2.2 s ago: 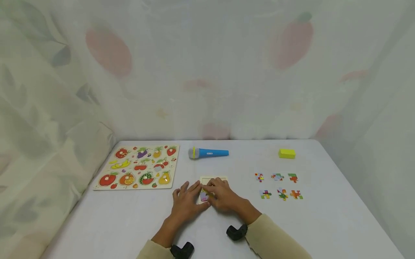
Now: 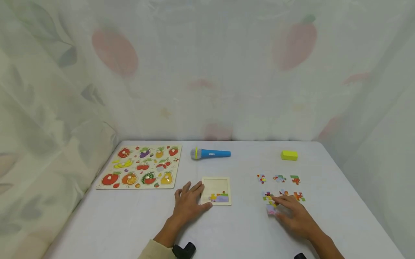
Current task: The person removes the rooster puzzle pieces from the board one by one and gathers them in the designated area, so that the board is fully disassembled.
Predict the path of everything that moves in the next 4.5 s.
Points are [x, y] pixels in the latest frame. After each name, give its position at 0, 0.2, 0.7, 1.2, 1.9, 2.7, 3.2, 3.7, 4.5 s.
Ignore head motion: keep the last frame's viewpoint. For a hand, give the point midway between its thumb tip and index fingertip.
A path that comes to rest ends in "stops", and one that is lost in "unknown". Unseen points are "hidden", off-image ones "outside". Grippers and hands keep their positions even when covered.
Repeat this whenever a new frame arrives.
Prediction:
right hand: [271, 208] [271, 209] [270, 212] [271, 211] [257, 196] [224, 188] [217, 191] [213, 195] [212, 200]

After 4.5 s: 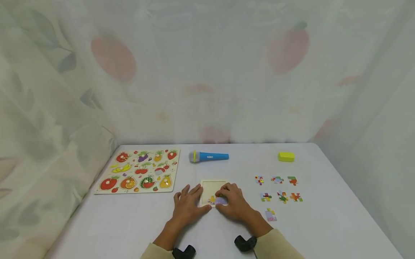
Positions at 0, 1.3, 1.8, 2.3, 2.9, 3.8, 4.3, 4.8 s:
yellow and purple edge puzzle piece: [214, 201] [214, 201] [214, 201] [213, 200] [211, 202] [227, 195] [257, 198] [280, 205]
right hand: [211, 202] [213, 201] [213, 201] [210, 202] [207, 205] [225, 197] [255, 200] [279, 207]

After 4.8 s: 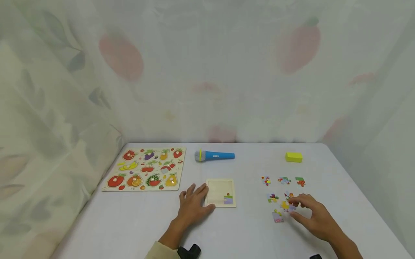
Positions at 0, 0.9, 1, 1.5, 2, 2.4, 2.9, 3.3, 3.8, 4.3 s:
yellow and purple edge puzzle piece: [287, 206] [297, 217] stops
right hand: [286, 209] [294, 218] [294, 218] [285, 201] [249, 188] [229, 188] [224, 195] [222, 199] stops

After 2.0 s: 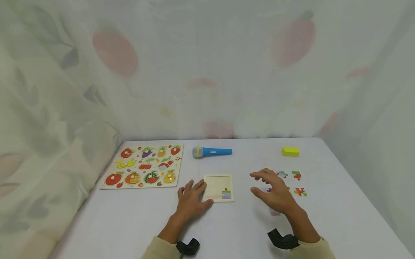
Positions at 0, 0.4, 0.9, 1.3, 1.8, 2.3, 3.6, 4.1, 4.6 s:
green and purple corner puzzle piece: [226, 194] [226, 194] [226, 194] [226, 194] [226, 194] [226, 193] [254, 187] [279, 189] [303, 196]
right hand: [247, 183] [227, 183] [222, 191] [220, 195] [221, 195] [221, 194] [252, 188] [278, 190] [301, 195]

